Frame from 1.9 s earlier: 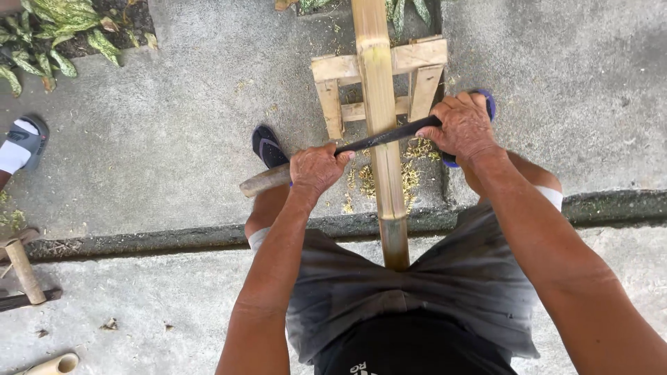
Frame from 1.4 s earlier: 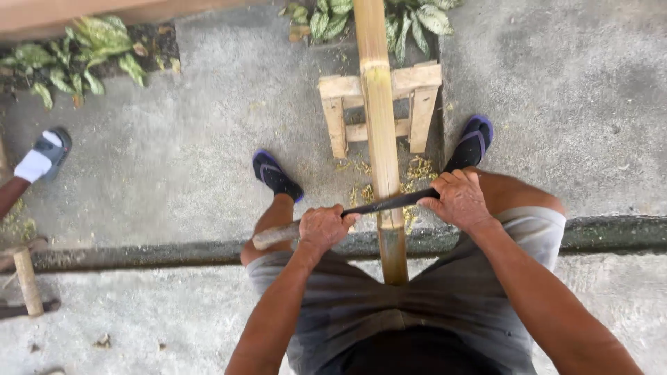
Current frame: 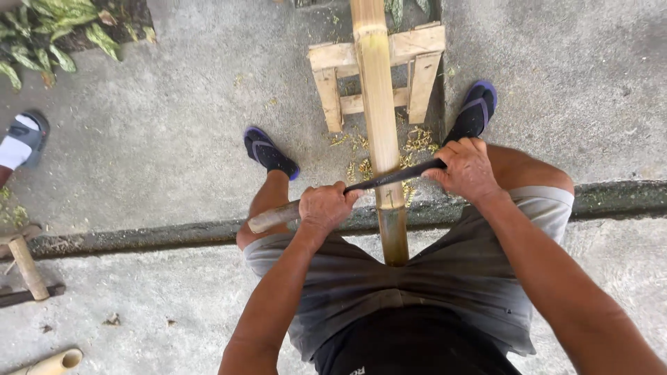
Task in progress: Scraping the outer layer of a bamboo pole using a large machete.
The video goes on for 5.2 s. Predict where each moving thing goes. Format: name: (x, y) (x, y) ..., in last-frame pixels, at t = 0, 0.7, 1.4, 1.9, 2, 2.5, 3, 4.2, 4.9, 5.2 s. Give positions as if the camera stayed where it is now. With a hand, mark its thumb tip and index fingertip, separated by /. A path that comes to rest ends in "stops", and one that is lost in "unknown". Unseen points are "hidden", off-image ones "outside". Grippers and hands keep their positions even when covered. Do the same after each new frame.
machete with wooden handle: (367, 184) (361, 136) (359, 156) (368, 187) (369, 197) (365, 199) (364, 177) (363, 178) (359, 205) (357, 183)
left hand: (361, 190)/(340, 195) (352, 143)/(331, 150) (354, 163)/(333, 170) (363, 195)/(341, 202) (362, 208)/(342, 211) (357, 208)/(339, 210) (360, 194)/(340, 197) (353, 192)/(334, 195) (350, 201)/(331, 202) (349, 197)/(330, 196)
right hand: (423, 175)/(439, 162) (413, 124)/(437, 110) (414, 143)/(436, 130) (423, 177)/(444, 159) (427, 193)/(446, 175) (423, 192)/(441, 172) (420, 171)/(439, 157) (421, 176)/(437, 161) (425, 182)/(443, 178) (419, 173)/(435, 163)

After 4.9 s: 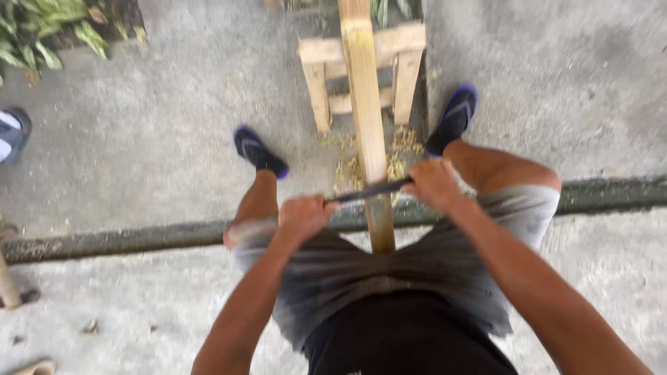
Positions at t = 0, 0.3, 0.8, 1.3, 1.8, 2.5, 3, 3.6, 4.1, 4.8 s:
machete with wooden handle: (346, 198) (344, 176) (340, 116) (345, 190) (336, 93) (329, 68) (336, 76) (341, 78) (338, 61) (340, 70)
left hand: (337, 192)/(319, 195) (336, 188)/(318, 189) (333, 123)/(315, 130) (337, 198)/(324, 197) (294, 113)/(272, 116) (292, 77)/(265, 80) (294, 91)/(273, 101) (297, 99)/(276, 101) (297, 76)/(272, 76) (299, 74)/(276, 77)
right hand: (407, 176)/(424, 173) (401, 167)/(415, 158) (398, 99)/(408, 85) (407, 183)/(419, 173) (401, 75)/(409, 51) (393, 53)/(405, 35) (392, 57)/(404, 41) (395, 59)/(412, 44) (398, 49)/(412, 27) (402, 58)/(416, 37)

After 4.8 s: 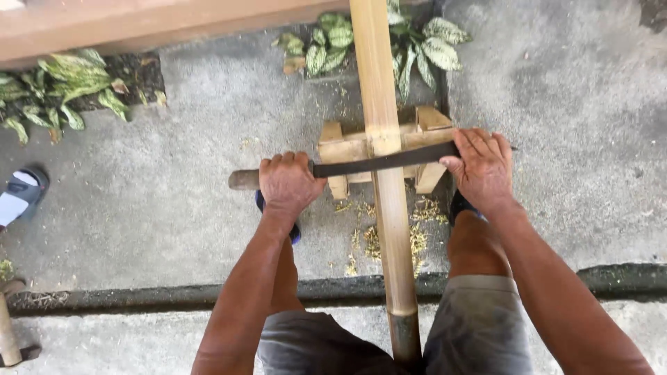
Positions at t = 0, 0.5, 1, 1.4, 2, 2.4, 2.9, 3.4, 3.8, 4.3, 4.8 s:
machete with wooden handle: (372, 164) (372, 120) (372, 170) (369, 148) (366, 151) (365, 158) (377, 207) (368, 160) (369, 175) (383, 173) (375, 167)
left hand: (327, 165)/(302, 168) (319, 146)/(300, 147) (328, 176)/(303, 173) (336, 158)/(309, 162) (330, 155)/(310, 157) (332, 160)/(305, 161) (336, 209)/(312, 211) (327, 183)/(302, 183) (316, 198)/(303, 192) (324, 198)/(314, 191) (317, 186)/(306, 185)
right hand: (442, 158)/(458, 132) (439, 113)/(452, 83) (444, 159)/(460, 127) (446, 147)/(456, 123) (443, 144)/(454, 118) (444, 142)/(452, 114) (446, 190)/(456, 159) (431, 141)/(442, 113) (434, 161)/(465, 134) (376, 225)/(390, 206) (453, 147)/(474, 113)

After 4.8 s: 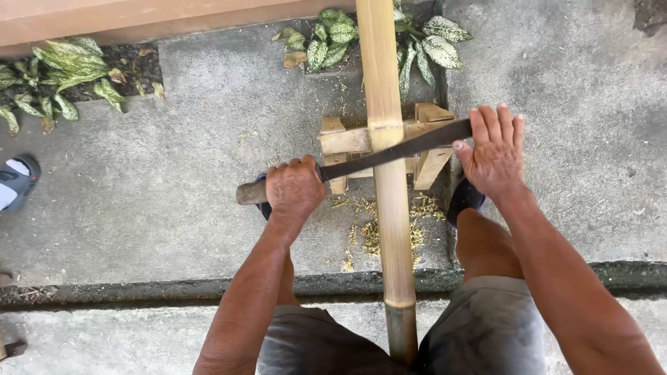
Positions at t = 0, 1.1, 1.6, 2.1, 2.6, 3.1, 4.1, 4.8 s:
machete with wooden handle: (378, 157) (381, 136) (377, 140) (379, 135) (376, 141) (372, 149) (362, 134) (375, 146)
long bamboo pole: (390, 177) (390, 177) (390, 177) (390, 177) (390, 177) (390, 177) (387, 193) (371, 191)
left hand: (318, 176)/(307, 175) (320, 148)/(308, 150) (315, 146)/(310, 155) (318, 156)/(307, 155) (315, 180)/(310, 178) (308, 184)/(300, 182) (327, 204)/(319, 196) (311, 183)/(306, 189)
right hand: (458, 137)/(480, 104) (459, 131)/(481, 103) (462, 138)/(483, 111) (459, 125)/(481, 89) (433, 118)/(449, 76) (440, 125)/(460, 85) (375, 228)/(381, 203) (446, 126)/(455, 88)

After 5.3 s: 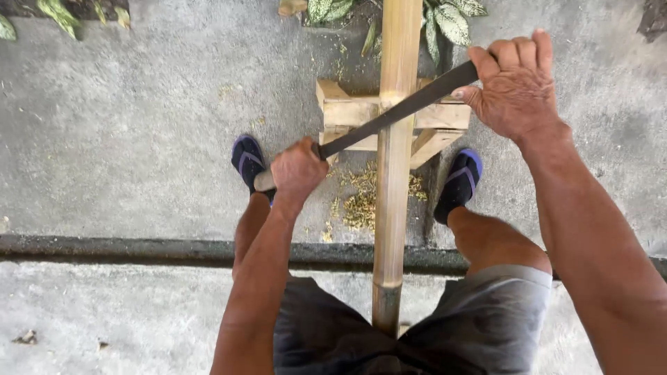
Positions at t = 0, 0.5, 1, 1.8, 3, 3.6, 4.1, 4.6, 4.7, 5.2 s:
machete with wooden handle: (391, 117) (391, 120) (390, 135) (377, 139) (379, 202) (297, 134) (321, 233) (321, 216) (324, 206) (325, 210)
long bamboo pole: (394, 165) (394, 165) (394, 165) (394, 165) (394, 165) (394, 165) (400, 159) (395, 158) (397, 164) (389, 180)
left hand: (321, 163)/(314, 162) (327, 167)/(319, 163) (328, 171)/(323, 169) (302, 155)/(299, 159) (315, 215)/(306, 211) (351, 222)/(344, 219) (357, 277)/(354, 278) (361, 261)/(354, 265) (362, 257)/(353, 261) (358, 255)/(355, 253)
right hand: (458, 102)/(474, 63) (452, 98)/(468, 56) (452, 97)/(462, 48) (445, 131)/(468, 93) (441, 193)/(467, 151) (399, 141)/(398, 101) (400, 287)/(399, 261) (383, 282)/(419, 250) (382, 276)/(413, 248) (381, 289)/(377, 255)

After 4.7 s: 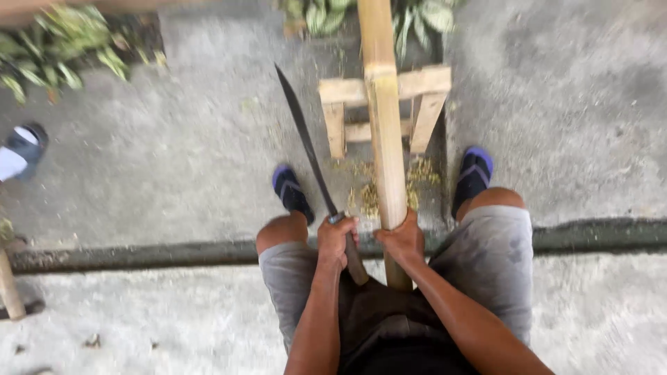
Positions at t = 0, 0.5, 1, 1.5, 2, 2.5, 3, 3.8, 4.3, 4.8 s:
machete with wooden handle: (318, 175) (321, 180) (315, 213) (314, 208) (328, 231) (337, 228) (331, 207) (327, 180) (325, 200) (388, 188)
long bamboo pole: (387, 144) (383, 161) (374, 152) (383, 141) (396, 132) (390, 132) (395, 139) stops
left hand: (356, 217)/(350, 222) (353, 215)/(350, 215) (332, 228)/(348, 241) (358, 258)/(362, 249) (353, 238)/(359, 242) (362, 242)/(366, 244) (356, 221)/(358, 224) (355, 199)/(357, 199) (359, 227)/(353, 216) (375, 228)/(371, 233)
right hand: (377, 233)/(405, 208) (378, 247)/(374, 222) (371, 245)/(385, 220) (382, 248)/(387, 233) (390, 254)/(394, 238) (384, 253)/(400, 237) (506, 295)/(508, 294) (486, 306)/(488, 302) (535, 272)/(535, 266) (485, 224)/(482, 213)

